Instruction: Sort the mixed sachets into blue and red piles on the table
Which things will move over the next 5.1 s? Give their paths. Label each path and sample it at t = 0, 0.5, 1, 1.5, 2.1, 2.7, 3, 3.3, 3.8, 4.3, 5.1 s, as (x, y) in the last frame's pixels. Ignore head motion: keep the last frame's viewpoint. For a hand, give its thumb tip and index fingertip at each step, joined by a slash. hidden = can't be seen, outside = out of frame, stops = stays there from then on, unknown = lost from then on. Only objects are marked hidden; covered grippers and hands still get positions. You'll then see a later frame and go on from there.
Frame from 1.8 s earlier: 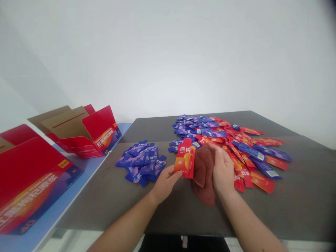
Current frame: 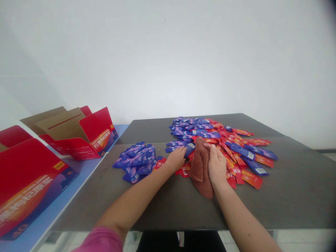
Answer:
brown cloth: (201, 168) (187, 160) (196, 180) (198, 178) (197, 173) (196, 174) (197, 174) (198, 171) (192, 166) (216, 153) (213, 154)
red sachet: (160, 165) (160, 165) (160, 165) (160, 165) (160, 165) (160, 165) (164, 170) (170, 175) (179, 192) (219, 185) (225, 180)
blue sachet: (188, 150) (187, 152) (186, 156) (181, 169) (177, 170) (157, 148) stops
left hand: (184, 158)/(187, 150) (180, 161)/(185, 159) (180, 171)/(185, 161) (179, 167)/(182, 167) (175, 168)/(176, 170) (157, 165)/(159, 158) (172, 187)/(175, 176) (170, 189)/(174, 173) (172, 210)/(182, 193) (215, 201)/(221, 189) (184, 149)/(179, 141)
right hand: (213, 146)/(203, 146) (187, 163)/(181, 158) (193, 152)/(188, 154) (201, 151)/(192, 151) (195, 153)/(190, 153) (196, 151)/(191, 152) (199, 150)/(192, 151) (204, 149)/(197, 148) (187, 175)/(188, 178) (215, 157)/(215, 160) (229, 131)/(218, 134)

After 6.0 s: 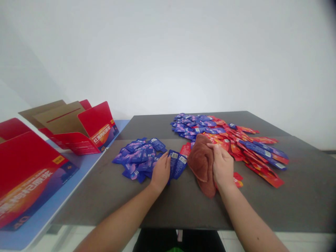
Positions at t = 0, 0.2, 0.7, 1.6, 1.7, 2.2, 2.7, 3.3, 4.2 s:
brown cloth: (203, 164) (187, 161) (198, 172) (197, 164) (185, 169) (191, 176) (199, 171) (202, 175) (197, 172)
blue sachet: (172, 162) (175, 163) (176, 160) (178, 159) (176, 177) (150, 148) (156, 148) stops
blue sachet: (180, 166) (177, 180) (179, 170) (175, 171) (174, 171) (172, 172) (178, 166) (188, 178) (174, 159)
left hand: (171, 158)/(174, 157) (174, 157)/(179, 156) (172, 160)/(178, 155) (178, 162)/(183, 164) (180, 163)/(186, 165) (150, 146)/(148, 152) (175, 171)/(173, 162) (186, 182)/(192, 175) (175, 174)/(180, 179)
right hand: (215, 146)/(206, 145) (189, 166)/(183, 160) (200, 149)/(191, 155) (200, 157)/(194, 158) (187, 166)/(183, 169) (190, 158)/(186, 168) (206, 148)/(197, 155) (195, 153)/(191, 155) (201, 155)/(194, 157)

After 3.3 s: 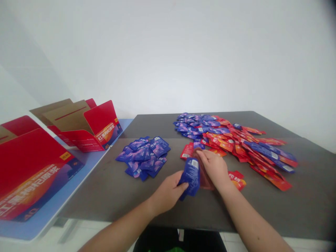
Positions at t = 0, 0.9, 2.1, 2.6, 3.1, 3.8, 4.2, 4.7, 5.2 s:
brown cloth: (205, 175) (199, 171) (194, 176) (199, 189) (200, 191) (195, 175) (186, 174) (169, 161) (184, 181)
blue sachet: (190, 177) (177, 158) (156, 147) stops
red sachet: (187, 151) (187, 151) (187, 151) (185, 151) (209, 162) (212, 167) stops
blue sachet: hidden hidden (197, 143) (197, 143) (197, 143) (187, 142) (165, 152) (165, 143) (157, 149)
left hand: (188, 181)/(194, 175) (177, 172)/(182, 178) (188, 176)/(184, 153) (188, 185)/(194, 169) (189, 188)/(196, 170) (182, 160)/(179, 149) (162, 148)/(171, 145) (170, 154)/(178, 155) unknown
right hand: (197, 153)/(193, 155) (204, 155)/(197, 156) (190, 157)/(185, 158) (190, 155)/(186, 152) (206, 167)/(205, 170) (197, 143)/(193, 147) (183, 172)/(182, 162) (173, 165)/(173, 152) (181, 160)/(179, 150)

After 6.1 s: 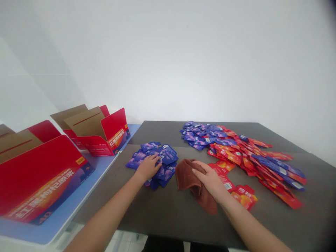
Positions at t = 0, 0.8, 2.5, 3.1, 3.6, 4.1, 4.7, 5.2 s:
brown cloth: (194, 183) (193, 182) (210, 190) (218, 182) (207, 182) (195, 185) (210, 175) (204, 174)
blue sachet: hidden hidden (207, 171) (206, 161) (195, 163) (183, 150) (169, 154) (169, 154)
blue sachet: hidden hidden hidden hidden hidden hidden (191, 177) (188, 166)
blue sachet: hidden (198, 143) (198, 151) stops
left hand: (162, 164)/(163, 160) (201, 146)/(198, 139) (193, 177)/(200, 173) (187, 168)/(193, 162) (192, 164)/(196, 160) (181, 159)/(183, 158) (167, 155)/(168, 149) (188, 172)/(188, 169)
right hand: (193, 170)/(190, 163) (192, 171)/(189, 164) (211, 159)/(198, 161) (215, 163)/(212, 150) (208, 163)/(211, 151) (198, 191)/(185, 183) (214, 162)/(212, 155) (204, 172)/(203, 161)

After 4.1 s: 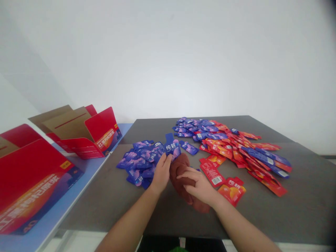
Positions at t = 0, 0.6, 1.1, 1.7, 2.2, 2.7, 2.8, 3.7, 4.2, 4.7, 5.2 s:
brown cloth: (185, 181) (199, 170) (193, 170) (191, 194) (188, 188) (183, 201) (186, 202) (225, 223) (215, 199) (206, 224) (208, 206)
red sachet: (212, 173) (212, 173) (212, 173) (212, 173) (212, 173) (212, 173) (216, 172) (213, 205) (196, 187) (182, 168) (176, 162)
blue sachet: (172, 148) (160, 152) (159, 152) (159, 152) (159, 152) hidden hidden hidden hidden hidden hidden
blue sachet: hidden (182, 174) (178, 163) (179, 161) (136, 161) hidden hidden hidden hidden hidden hidden
left hand: (171, 156)/(174, 155) (158, 153)/(159, 147) (179, 169)/(179, 166) (172, 168)/(171, 158) (144, 156)/(143, 151) (197, 157)/(199, 154) (206, 165)/(209, 158) (204, 191)/(209, 194) (194, 177)/(200, 175) (178, 161)/(183, 160) (172, 158)/(176, 156)
right hand: (188, 187)/(175, 180) (203, 157)/(202, 150) (193, 168)/(193, 157) (184, 168)/(179, 165) (187, 165)/(181, 163) (173, 191)/(168, 189) (173, 192)/(168, 188) (207, 178)/(203, 173) (224, 178)/(221, 172) (215, 217)/(203, 205) (208, 201)/(199, 188)

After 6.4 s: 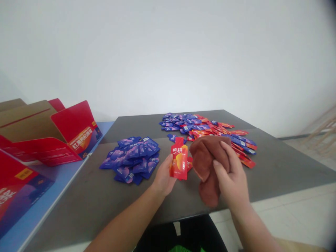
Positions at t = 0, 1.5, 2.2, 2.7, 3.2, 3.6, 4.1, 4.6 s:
brown cloth: (209, 167) (238, 182) (231, 219) (217, 216) (211, 201) (223, 191) (223, 186) (223, 185)
red sachet: hidden (207, 157) (219, 182) (209, 172) (199, 160) (187, 163) (181, 166) (181, 166)
left hand: (174, 154)/(180, 152) (213, 161)/(211, 156) (213, 182)/(226, 179) (201, 171)/(205, 178) (197, 166)/(201, 175) (185, 167)/(184, 169) (187, 144)/(187, 137) (192, 139)/(192, 133)
right hand: (216, 162)/(219, 144) (250, 174)/(252, 166) (234, 172)/(218, 178) (218, 184)/(205, 180) (210, 194)/(199, 189) (238, 174)/(223, 172) (234, 172)/(225, 170) (233, 174)/(225, 171)

